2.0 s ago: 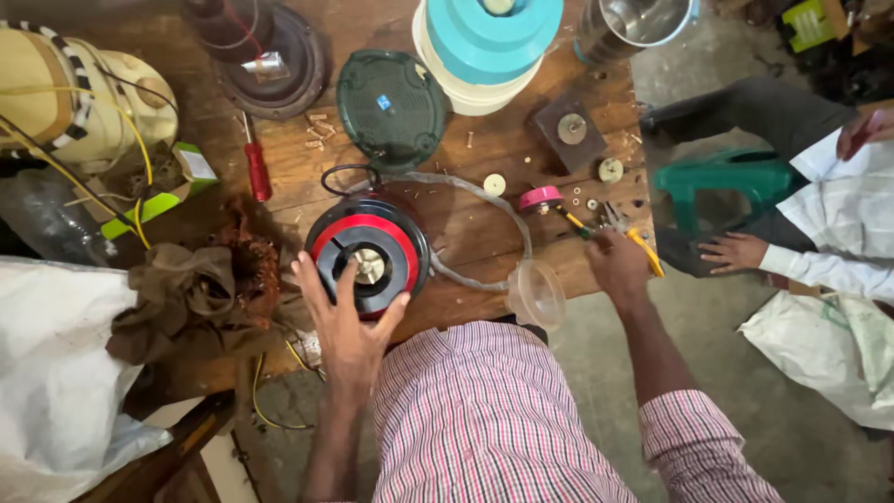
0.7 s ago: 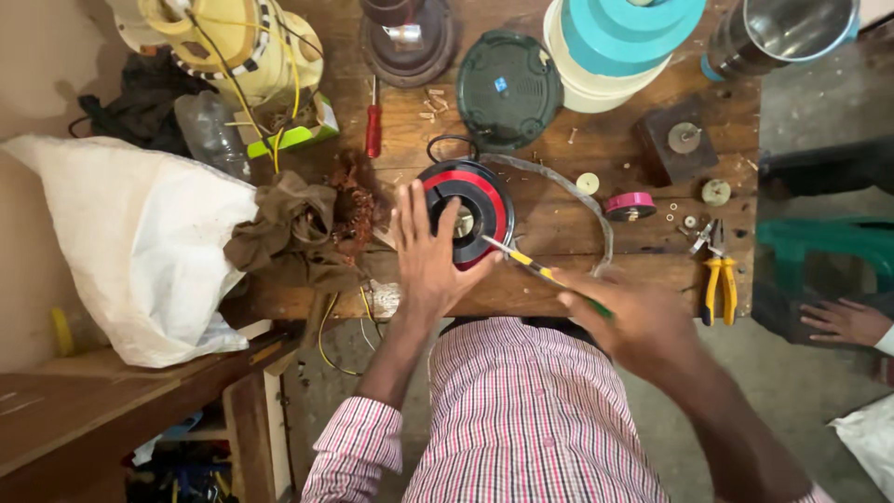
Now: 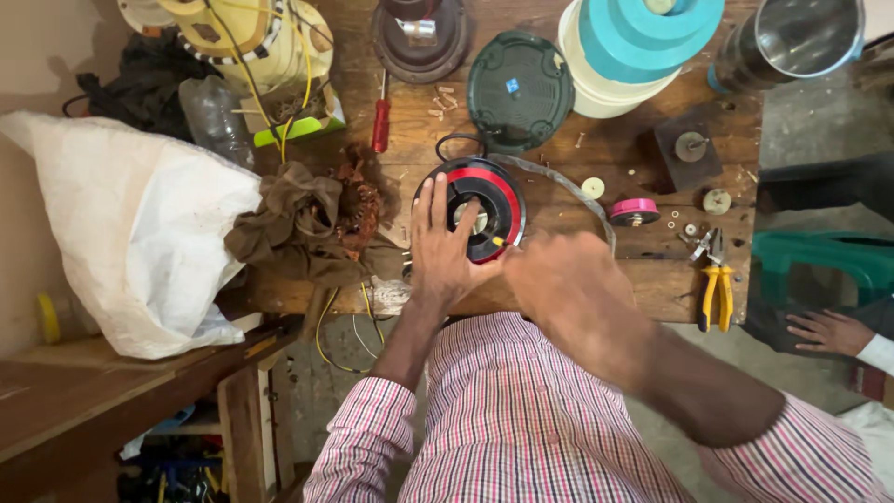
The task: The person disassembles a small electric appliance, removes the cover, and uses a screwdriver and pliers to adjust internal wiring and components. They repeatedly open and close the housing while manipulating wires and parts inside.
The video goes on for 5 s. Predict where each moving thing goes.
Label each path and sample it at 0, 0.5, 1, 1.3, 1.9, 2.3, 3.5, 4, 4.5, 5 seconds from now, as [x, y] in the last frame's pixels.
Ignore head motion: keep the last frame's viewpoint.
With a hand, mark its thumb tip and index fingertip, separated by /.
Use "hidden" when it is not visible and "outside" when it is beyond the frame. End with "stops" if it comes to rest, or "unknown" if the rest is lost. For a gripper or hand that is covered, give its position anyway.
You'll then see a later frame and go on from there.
green and yellow screwdriver: [503, 245] [506, 254] [503, 259] [516, 240] [510, 245] [512, 251] [506, 238] [522, 260] [614, 218] [576, 188]
small off-white plastic coupler: [474, 218] [474, 218] [474, 218] [474, 218] [474, 218] [474, 218] [474, 218] [470, 214] [435, 230] [401, 231]
left hand: [507, 251]/[475, 200] [501, 255]/[465, 201] [510, 256]/[468, 200] [515, 253]/[474, 197] [516, 253]/[471, 195] [512, 250]/[467, 196] [516, 250]/[468, 197] [510, 243]/[459, 207] [448, 233]/[433, 217] [415, 218]/[392, 213]
right hand: [524, 285]/[526, 284] [537, 292]/[537, 265] [539, 306]/[524, 254] [535, 290]/[539, 286] [554, 312]/[534, 262] [546, 311]/[525, 264] [539, 283]/[538, 260] [560, 313]/[533, 271] [606, 253]/[619, 232] [587, 225]/[593, 207]

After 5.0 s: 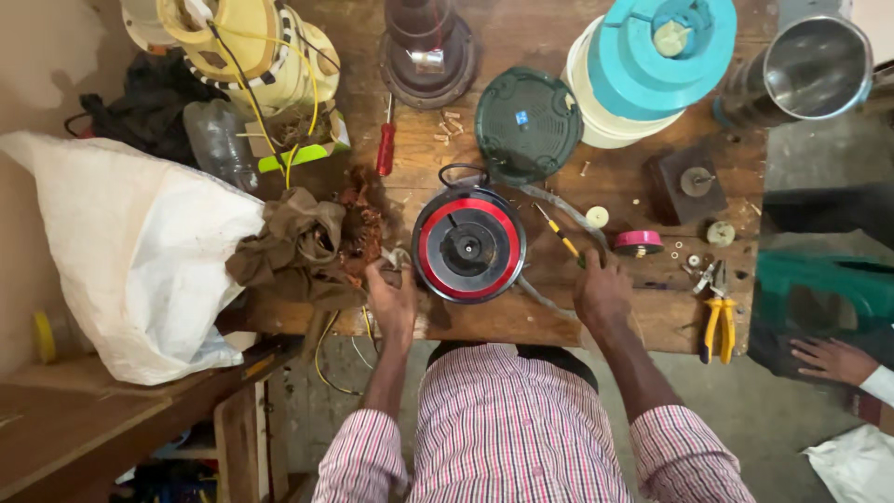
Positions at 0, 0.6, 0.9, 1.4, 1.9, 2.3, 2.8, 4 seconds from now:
red and black mixer grinder base: [468, 245] [470, 251] [465, 247] [473, 265] [481, 271] [490, 286] [510, 275] [510, 275]
dark green round vented cover: [528, 124] [528, 124] [528, 124] [514, 134] [515, 177] [511, 178] [514, 164] [514, 164]
clear plastic bowl: [606, 330] [606, 330] [606, 330] [606, 330] [606, 330] [602, 346] [597, 365] [639, 298]
left hand: [408, 255]/[385, 248] [409, 222]/[454, 233] [418, 262]/[408, 241] [433, 326]/[407, 230] [455, 324]/[413, 252] [479, 362]/[445, 309] [436, 363]/[429, 338] [446, 428]/[443, 421]
right hand: [580, 265]/[586, 248] [529, 221]/[494, 249] [524, 261]/[518, 232] [511, 316]/[527, 234] [511, 303]/[519, 255] [536, 299]/[541, 259] [587, 381]/[584, 371] [692, 308]/[703, 289]

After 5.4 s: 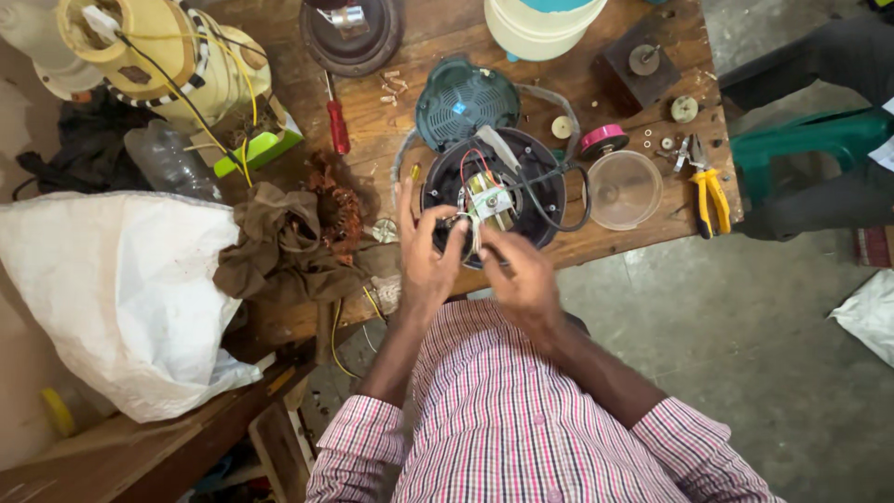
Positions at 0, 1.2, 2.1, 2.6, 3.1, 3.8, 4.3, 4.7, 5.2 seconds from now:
red and black mixer grinder base: [492, 196] [498, 197] [504, 191] [503, 182] [502, 174] [515, 183] [517, 193] [507, 203] [504, 201]
green and yellow screwdriver: [555, 144] [555, 144] [555, 144] [555, 144] [555, 144] [555, 144] [555, 144] [562, 117] [563, 127]
left hand: [463, 227]/[453, 215] [490, 236]/[452, 206] [471, 312]/[454, 304] [509, 206]/[488, 162] [424, 192]/[413, 188] [523, 209]/[498, 168] [515, 221]/[497, 187] [511, 235]/[485, 200] [508, 231]/[485, 182]
right hand: [487, 253]/[486, 228] [605, 301]/[602, 291] [613, 250]/[610, 234] [587, 238]/[587, 226] [584, 257]/[584, 246] [542, 236]/[561, 191] [602, 240]/[588, 232] [568, 115]/[562, 106] [567, 134]/[573, 134]

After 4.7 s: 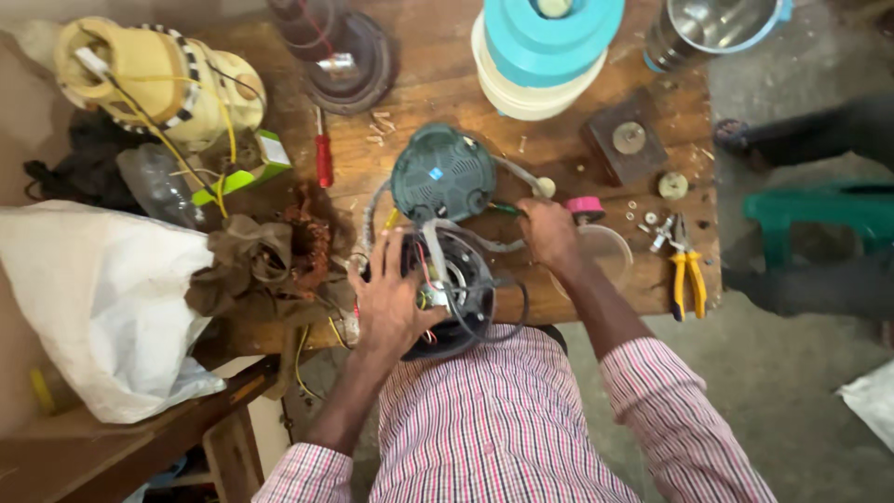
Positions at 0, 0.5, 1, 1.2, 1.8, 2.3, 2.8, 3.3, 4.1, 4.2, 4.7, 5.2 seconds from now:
red and black mixer grinder base: [436, 289] [433, 287] [426, 304] [426, 304] [426, 304] [426, 304] [426, 304] [426, 304] [425, 304] [432, 298] [443, 291] [443, 291]
green and yellow screwdriver: [506, 208] [516, 218] [571, 248] [572, 270] [548, 292] [498, 282] [477, 294] [503, 307] [573, 317] [583, 331] [505, 318] [486, 309]
left hand: [442, 317]/[421, 278] [437, 313]/[423, 261] [423, 192]/[389, 178] [413, 192]/[385, 168] [525, 234]/[553, 238] [413, 314]/[416, 289] [425, 331]/[424, 300] [423, 340]/[423, 320] [424, 325]/[401, 294] [438, 334]/[409, 290] [437, 320]/[425, 274] [441, 322]/[427, 280]
right hand: [513, 206]/[511, 194] [514, 220]/[525, 218] [580, 270]/[568, 265] [587, 303]/[573, 300] [565, 317]/[549, 306] [513, 317]/[523, 278] [482, 329]/[482, 297] [506, 351]/[514, 318] [563, 357]/[568, 324] [586, 377]/[583, 345] [489, 341]/[497, 325] [474, 339]/[479, 328]

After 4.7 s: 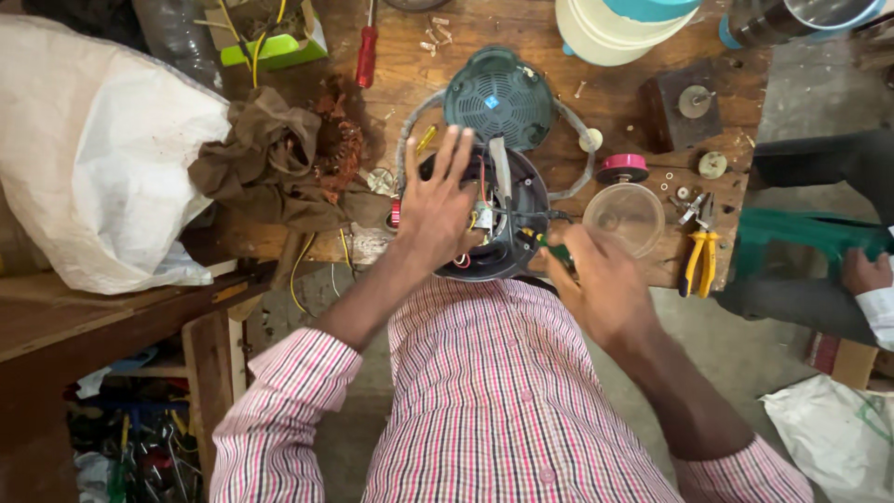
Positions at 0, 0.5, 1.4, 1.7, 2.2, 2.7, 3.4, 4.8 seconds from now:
red and black mixer grinder base: [481, 214] [478, 215] [474, 230] stops
green and yellow screwdriver: [548, 247] [527, 236] [530, 245] [531, 240] [548, 240] [599, 252] [528, 214] [554, 210]
left hand: [476, 238]/[475, 187] [477, 242]/[471, 197] [473, 256]/[460, 213] [474, 253]/[466, 206] [476, 248]/[471, 201] [474, 251]/[464, 209] [472, 254]/[464, 203] [472, 244]/[457, 212]
right hand: [548, 256]/[561, 241] [528, 254]/[538, 242] [527, 249]/[541, 242] [529, 248]/[541, 240] [543, 241]/[560, 237] [607, 252]/[638, 252] [520, 217]/[525, 200] [574, 216]/[582, 209]

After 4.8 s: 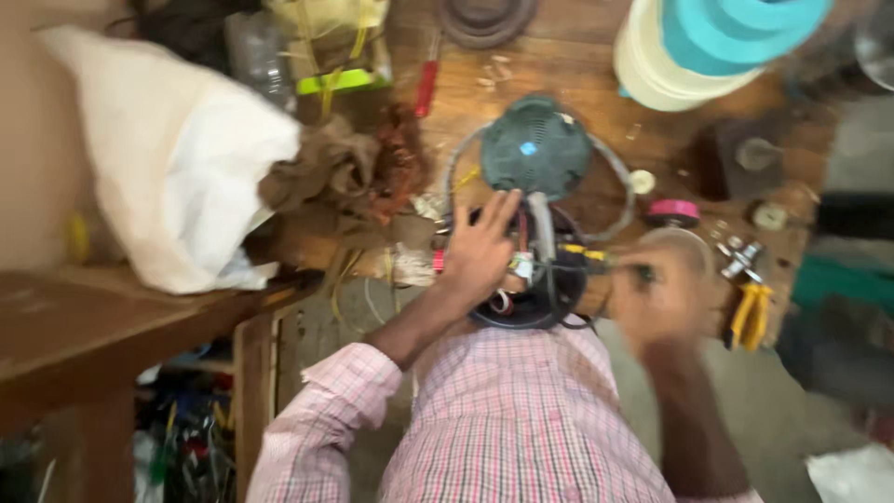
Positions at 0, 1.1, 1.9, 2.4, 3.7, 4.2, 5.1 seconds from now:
red and black mixer grinder base: [520, 265] [510, 259] [510, 259] [532, 272] [520, 285] [516, 286] [527, 285]
green and yellow screwdriver: [603, 260] [600, 190] stops
red-handled screwdriver: [427, 81] [431, 63] [609, 356] [773, 385] [605, 360] [606, 368] [707, 401]
left hand: [516, 283]/[504, 250] [438, 73]/[414, 35] [558, 454]/[520, 417] [530, 293]/[521, 239] [515, 304]/[517, 265] [516, 309]/[512, 262] [523, 305]/[521, 249]
right hand: [625, 270]/[633, 266] [659, 264]/[673, 258] [541, 375]/[574, 337] [873, 460]/[744, 401] [639, 375]/[611, 370] [634, 366]/[614, 368] [872, 500]/[789, 482]

